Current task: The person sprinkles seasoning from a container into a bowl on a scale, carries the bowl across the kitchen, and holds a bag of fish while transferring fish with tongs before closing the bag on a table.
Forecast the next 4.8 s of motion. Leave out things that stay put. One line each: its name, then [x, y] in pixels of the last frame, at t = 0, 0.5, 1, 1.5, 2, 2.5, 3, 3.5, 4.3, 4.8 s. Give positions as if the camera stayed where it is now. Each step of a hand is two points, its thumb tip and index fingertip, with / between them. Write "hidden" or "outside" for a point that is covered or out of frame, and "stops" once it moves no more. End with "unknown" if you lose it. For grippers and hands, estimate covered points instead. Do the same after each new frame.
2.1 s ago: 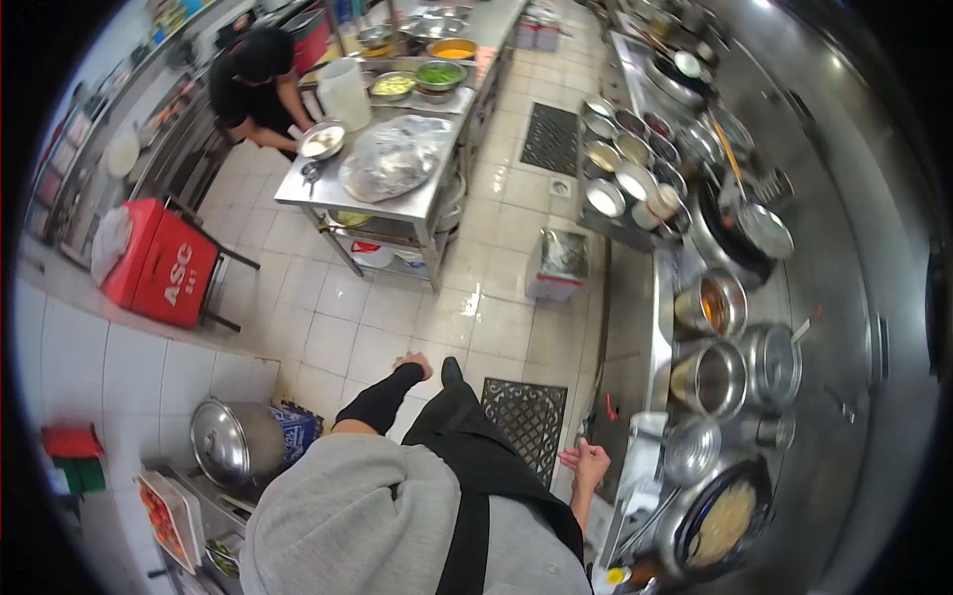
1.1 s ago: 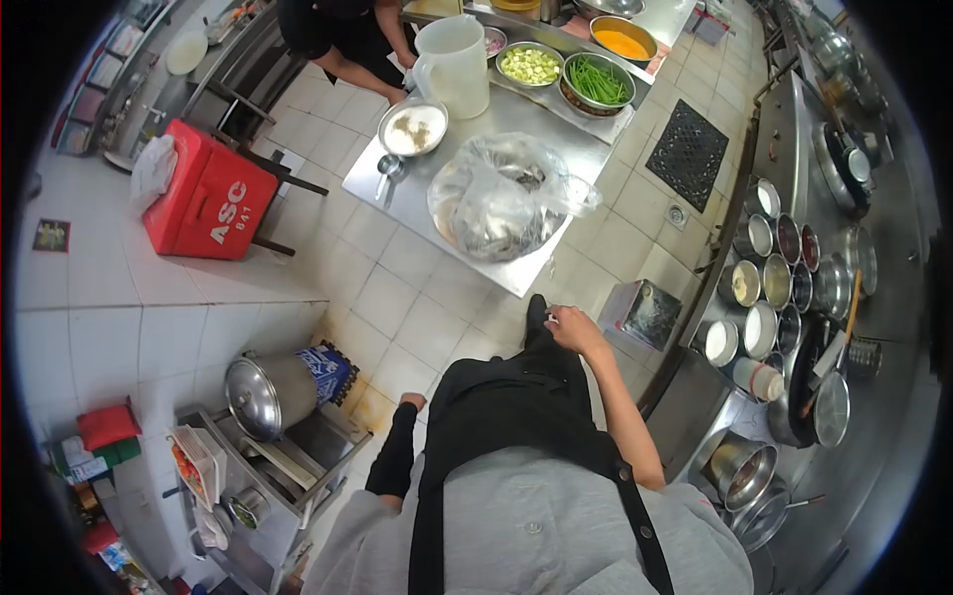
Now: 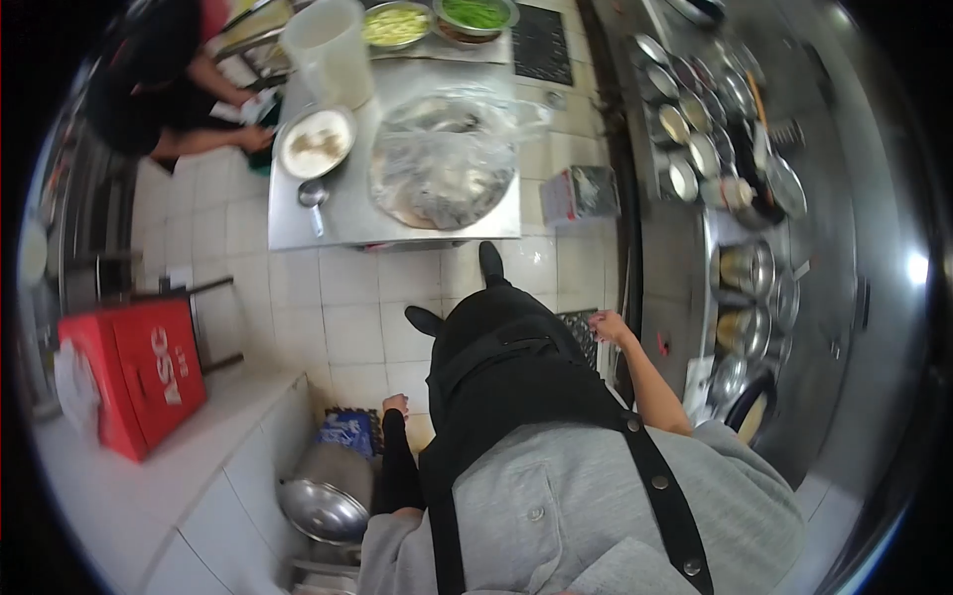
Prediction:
clear plastic bag of small fish: [444, 161] [444, 161] [444, 161] [444, 161] [444, 161] [444, 161] [444, 161] [444, 161] [444, 161] [465, 159]
long steel tongs: [702, 434] [702, 434] [702, 434] [702, 434] [702, 434] [702, 434] [702, 434] [706, 429] [733, 445] [740, 257]
left hand: [403, 396]/[407, 398] [398, 317]/[397, 310] [537, 353]/[535, 343] [610, 364]/[608, 366] [612, 357]/[587, 358] [534, 345]/[532, 345] [573, 366]/[573, 363] [513, 391]/[511, 390] [572, 281]/[578, 257] [482, 129]/[461, 125]
right hand: [591, 324]/[588, 323] [596, 396]/[590, 394] [581, 464]/[575, 466] [565, 481]/[560, 479] [551, 478]/[545, 481] [588, 474]/[583, 471] [587, 471]/[584, 470] [710, 445]/[714, 445] [715, 470]/[713, 475] [759, 323]/[765, 319]

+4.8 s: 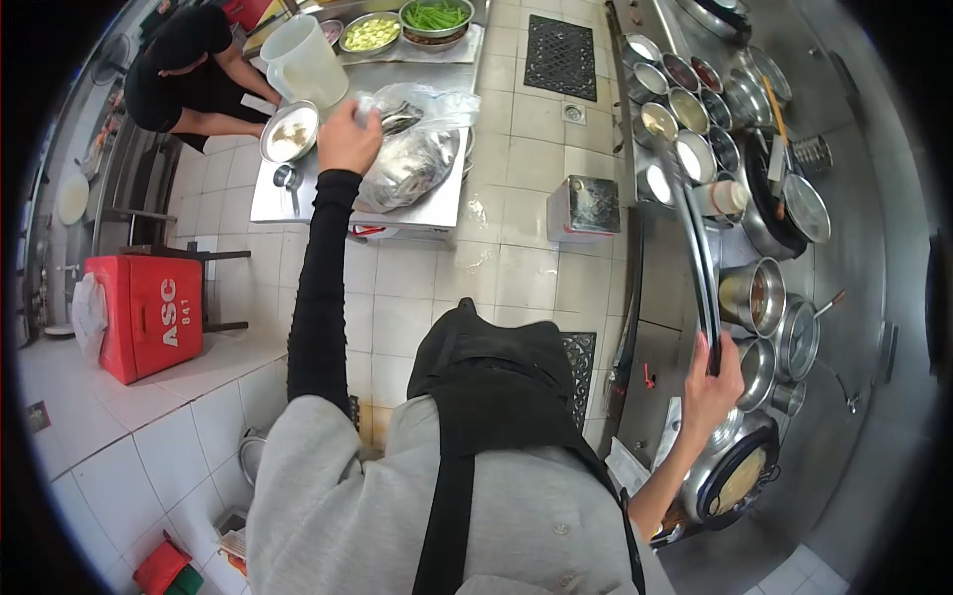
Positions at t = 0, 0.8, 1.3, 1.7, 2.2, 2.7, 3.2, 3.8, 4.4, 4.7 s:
clear plastic bag of small fish: [405, 149] [392, 91] [389, 101] [398, 126] [450, 132] [663, 339] [736, 413] [755, 395] [749, 378] [744, 377]
long steel tongs: [697, 253] [456, 69] [493, 45] [478, 40] [612, 8] [809, 386] [778, 481] [787, 458] [784, 431] [780, 429]
left hand: [372, 113]/[361, 112] [349, 59]/[345, 51] [351, 63]/[338, 59] [342, 88]/[336, 83] [326, 88]/[350, 28] [734, 368]/[754, 273] [795, 431]/[807, 397] [801, 386]/[807, 376] [797, 366]/[811, 363] [790, 368]/[806, 368]
right hand: [707, 337]/[720, 333] [515, 61]/[520, 42] [528, 77]/[554, 80] [476, 81]/[481, 86] [595, 115]/[597, 132] [746, 420]/[738, 424] [756, 482]/[752, 481] [768, 455]/[764, 456] [761, 446]/[755, 449] [758, 443]/[749, 447]

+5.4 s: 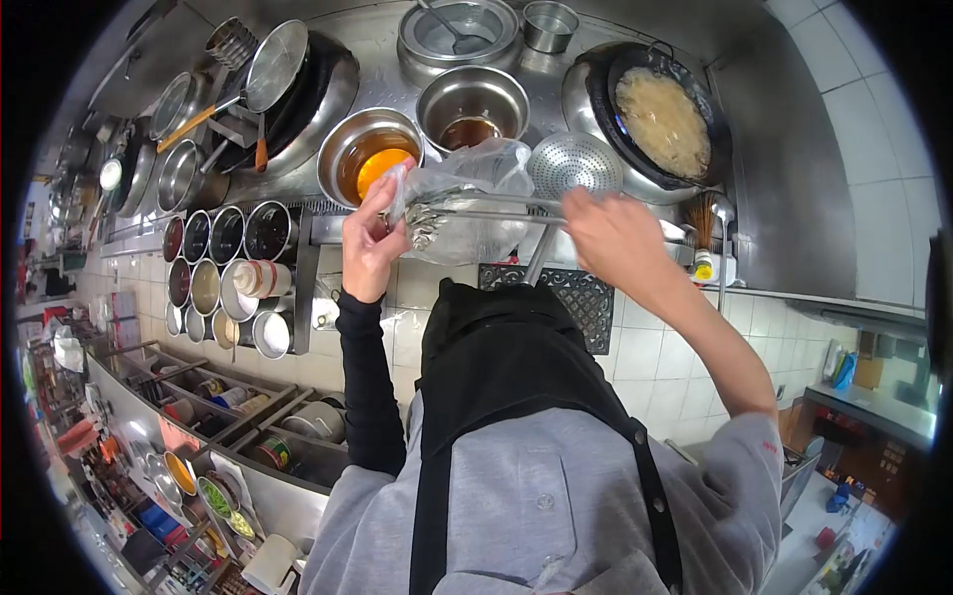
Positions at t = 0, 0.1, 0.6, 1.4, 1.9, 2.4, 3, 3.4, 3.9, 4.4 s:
clear plastic bag of small fish: [462, 208] [464, 211] [479, 224] [475, 216] [464, 211] [458, 211] [463, 208] [463, 213] [471, 214] [479, 216]
long steel tongs: [514, 208] [504, 200] [520, 193] [505, 180] [496, 175] [501, 190] [556, 202] [579, 188] [710, 141] [669, 185]
clump of small silver fish: hidden hidden hidden hidden hidden hidden [455, 203] [468, 173] [574, 80] [590, 167]
left hand: [399, 235]/[408, 171] [404, 251]/[416, 177] [432, 281]/[441, 199] [426, 260]/[431, 185] [414, 258]/[417, 184] [400, 239]/[402, 174] [393, 217]/[406, 158] [382, 218]/[392, 159] [380, 240]/[394, 176] [390, 257]/[401, 185]
right hand: [591, 228]/[590, 220] [567, 213]/[566, 208] [559, 198]/[562, 193] [541, 183]/[544, 178] [539, 173]/[542, 168] [545, 201]/[546, 194] [620, 233]/[626, 221] [659, 231]/[665, 204] [784, 226]/[795, 205] [707, 216]/[716, 209]

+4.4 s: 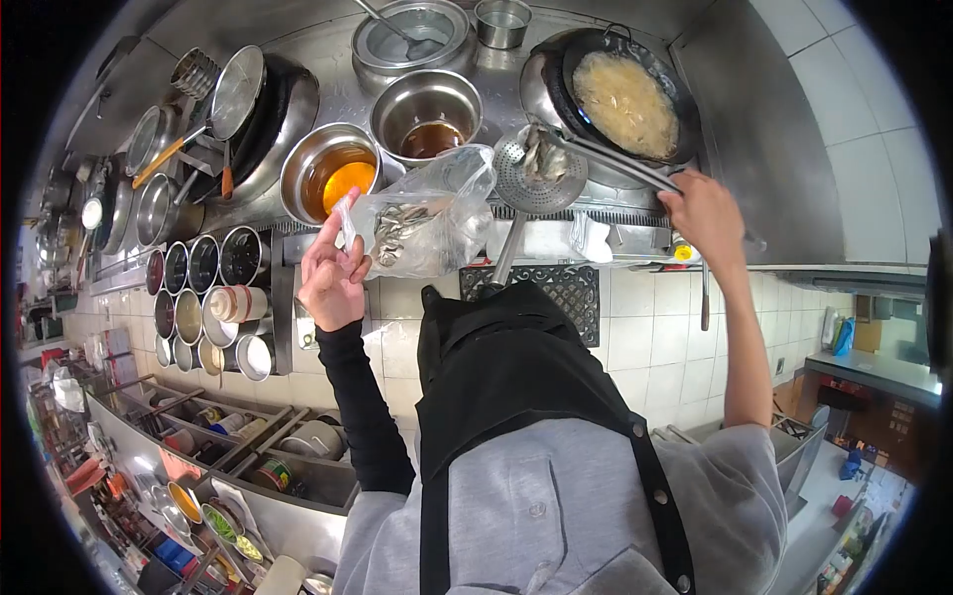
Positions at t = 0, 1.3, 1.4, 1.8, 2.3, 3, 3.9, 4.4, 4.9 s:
clear plastic bag of small fish: [421, 219] [400, 231] [398, 229] [408, 234] [370, 244] [374, 250] stops
long steel tongs: [625, 164] [428, 216] [419, 220] [453, 216] [605, 200] [578, 190] [558, 212] [493, 223] [493, 225]
left hand: [335, 270]/[344, 197] [347, 289]/[341, 210] [346, 286]/[347, 208] [355, 264]/[351, 223] [346, 264]/[333, 194] [349, 269]/[333, 199] [349, 263]/[337, 197] stops
right hand: [670, 191]/[679, 183] [459, 226]/[462, 216] [444, 225]/[448, 216] [497, 234]/[493, 222] [677, 273]/[698, 233] [619, 214]/[635, 208] [644, 262]/[656, 235] [565, 254]/[576, 234] [564, 251]/[575, 232]

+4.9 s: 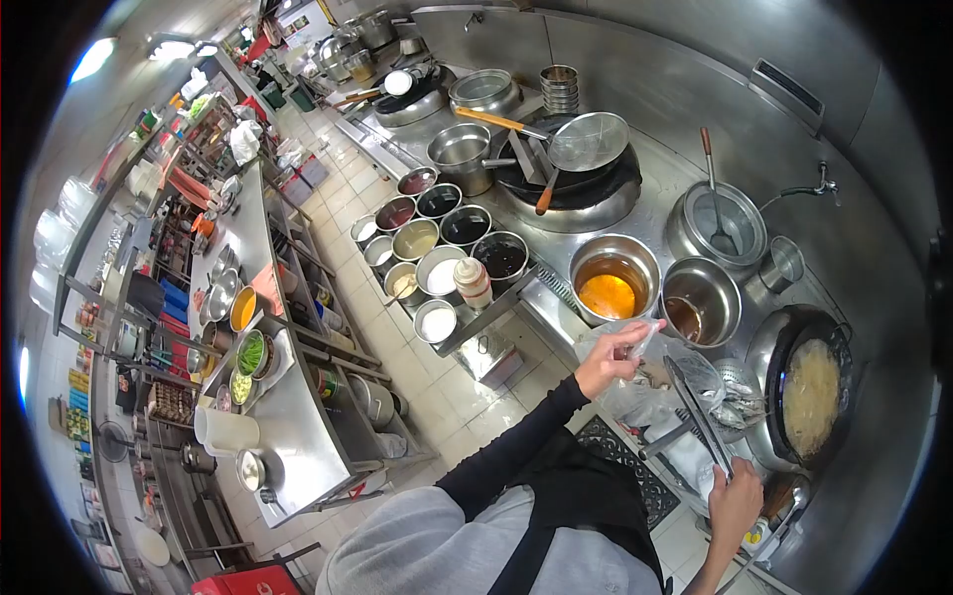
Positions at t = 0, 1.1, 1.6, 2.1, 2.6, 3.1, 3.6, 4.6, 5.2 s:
clear plastic bag of small fish: [646, 378] [650, 382] [679, 390] [681, 394] [679, 390] [696, 401] [697, 403] [673, 387] [681, 389]
long steel tongs: [701, 421] [709, 426] [727, 447] [702, 421] [684, 383] [754, 479] [787, 475] [711, 443] [700, 429]
left hand: [631, 367]/[661, 320] [631, 368]/[661, 321] [627, 377]/[659, 335] [626, 383]/[661, 339] [633, 381]/[664, 338] [652, 375]/[680, 333] [657, 376]/[678, 336] [621, 400]/[660, 353] [631, 395]/[670, 352]
right hand: [723, 471]/[737, 464] [727, 477]/[742, 469] [735, 492]/[746, 491] [711, 458]/[714, 454] [680, 395]/[687, 392] [737, 505]/[750, 492] [774, 512]/[779, 516] [723, 481]/[731, 477] [704, 464]/[711, 460]

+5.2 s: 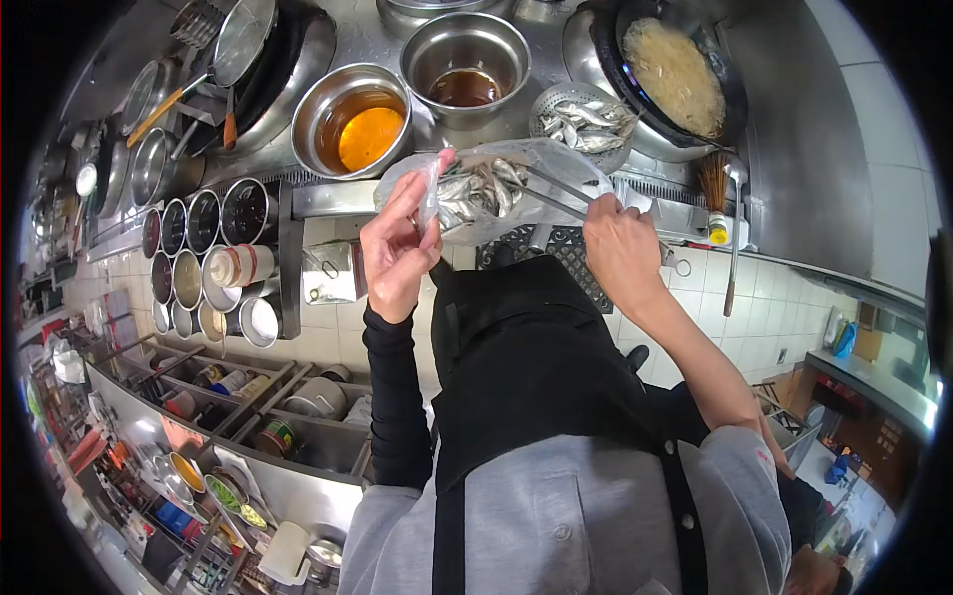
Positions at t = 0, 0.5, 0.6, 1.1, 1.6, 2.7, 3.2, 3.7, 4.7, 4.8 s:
clear plastic bag of small fish: [488, 190] [486, 190] [484, 193] [430, 224] [450, 214] [518, 196] [490, 198] [334, 416] outside [278, 585]
long steel tongs: [569, 196] [622, 212] [646, 217] [686, 152] [657, 182] [653, 179] [675, 215] hidden hidden hidden
left hand: [425, 259]/[432, 158] [408, 233]/[418, 142] [404, 227]/[415, 138] [397, 235]/[393, 149] [411, 236]/[411, 145] [450, 240]/[445, 155] [427, 260]/[425, 170] [279, 468]/[258, 440] outside outside
right hand: [607, 230]/[612, 218] [679, 262]/[695, 245] [705, 273]/[718, 250] [742, 212]/[755, 202] [679, 245]/[689, 239] [663, 205]/[672, 199] [582, 163]/[585, 162] [390, 279]/[427, 293] outside/[250, 593] outside/[255, 592]

